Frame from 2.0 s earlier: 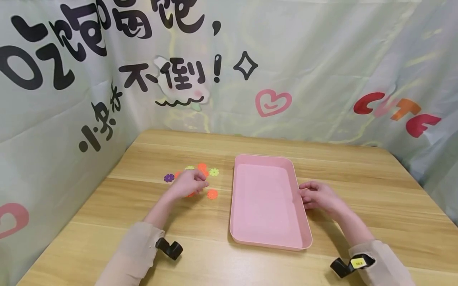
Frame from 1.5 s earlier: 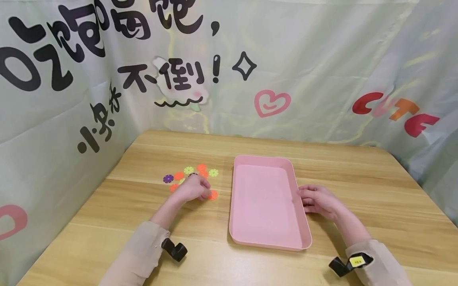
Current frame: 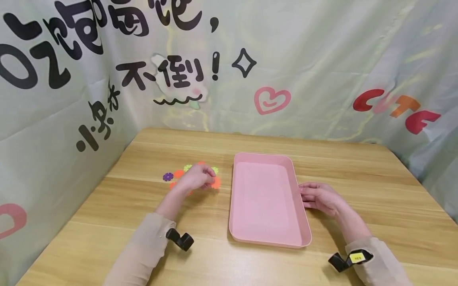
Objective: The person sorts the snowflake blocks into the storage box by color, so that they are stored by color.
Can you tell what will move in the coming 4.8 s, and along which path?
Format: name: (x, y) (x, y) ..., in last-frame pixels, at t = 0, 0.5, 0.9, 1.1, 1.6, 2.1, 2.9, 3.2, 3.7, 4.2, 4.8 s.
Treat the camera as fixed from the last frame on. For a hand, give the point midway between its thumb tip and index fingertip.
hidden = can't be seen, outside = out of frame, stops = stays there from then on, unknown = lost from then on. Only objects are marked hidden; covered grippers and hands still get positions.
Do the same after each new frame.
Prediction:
orange snowflake block: (215, 183) (231, 163) (253, 155) (266, 153) (278, 162) (282, 171) stops
left hand: (218, 181) (236, 160) (258, 152) (270, 152) (281, 160) (283, 170) (280, 172) (279, 171) (277, 164) (260, 145) (214, 152)

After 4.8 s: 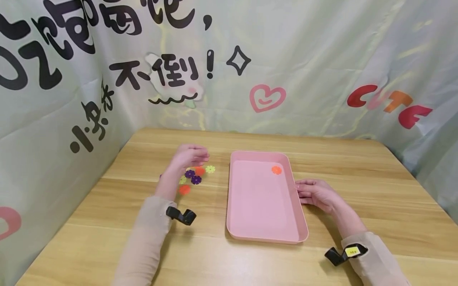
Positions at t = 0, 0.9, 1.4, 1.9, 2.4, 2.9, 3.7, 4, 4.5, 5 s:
orange snowflake block: (176, 173) (176, 173) (176, 173) (175, 173) (176, 166) (210, 152) (263, 155) (268, 157) (268, 165) (269, 168)
left hand: (210, 151) (178, 167) (176, 170) (177, 175) (179, 163) (214, 149) (268, 151) (272, 157) (270, 164) (270, 166)

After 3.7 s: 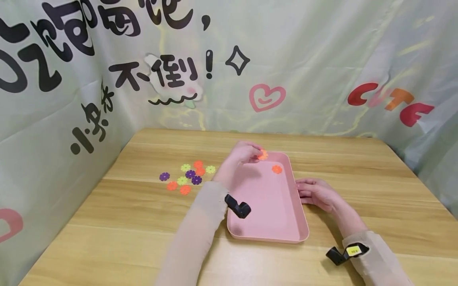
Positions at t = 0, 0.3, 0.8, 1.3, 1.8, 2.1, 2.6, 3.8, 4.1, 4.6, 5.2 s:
orange snowflake block: (263, 155) (268, 157) (268, 165) (269, 168) stops
left hand: (268, 151) (272, 156) (270, 164) (270, 165) (266, 166) (266, 165) (267, 162) (202, 149) (196, 156) (197, 161) (201, 166)

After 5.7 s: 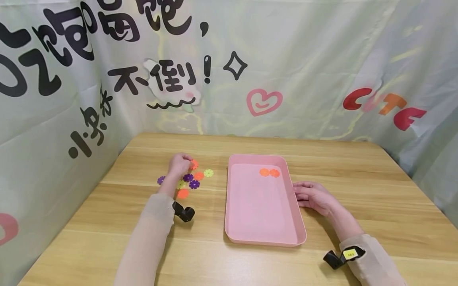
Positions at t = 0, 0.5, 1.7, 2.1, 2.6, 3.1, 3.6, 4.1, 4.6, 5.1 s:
orange snowflake block: (193, 164) (202, 153) (252, 161) (256, 168) (254, 171) stops
left hand: (195, 163) (204, 152) (254, 160) (257, 168) (253, 169) (251, 168) (251, 167) (254, 161) (246, 146) (215, 146)

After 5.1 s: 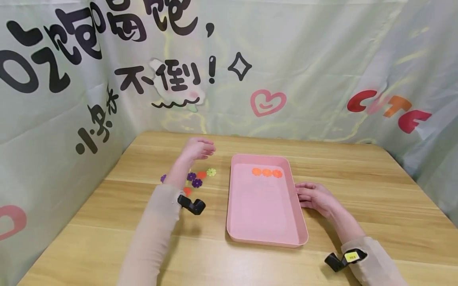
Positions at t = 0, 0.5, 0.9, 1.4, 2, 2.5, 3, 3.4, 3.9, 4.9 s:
orange snowflake block: (202, 175) (202, 175) (202, 175) (203, 174) (200, 170) (202, 164) (228, 156) (249, 158) (273, 165) (280, 182)
left hand: (218, 146) (203, 163) (204, 169) (206, 176) (203, 174) (204, 164) (232, 155) (254, 157) (275, 166) (282, 181)

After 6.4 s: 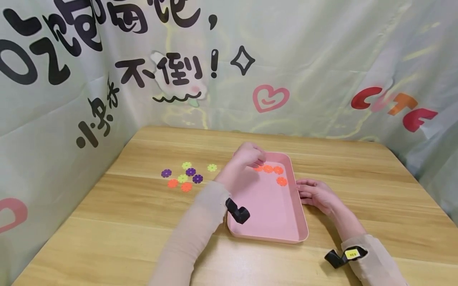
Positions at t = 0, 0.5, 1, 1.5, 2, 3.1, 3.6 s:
orange snowflake block: (187, 187) (187, 187) (187, 187) (187, 187) (188, 186) (214, 171) (257, 166)
left hand: (270, 158) (233, 152) (199, 164) (188, 180) (191, 188) (219, 169) (260, 164)

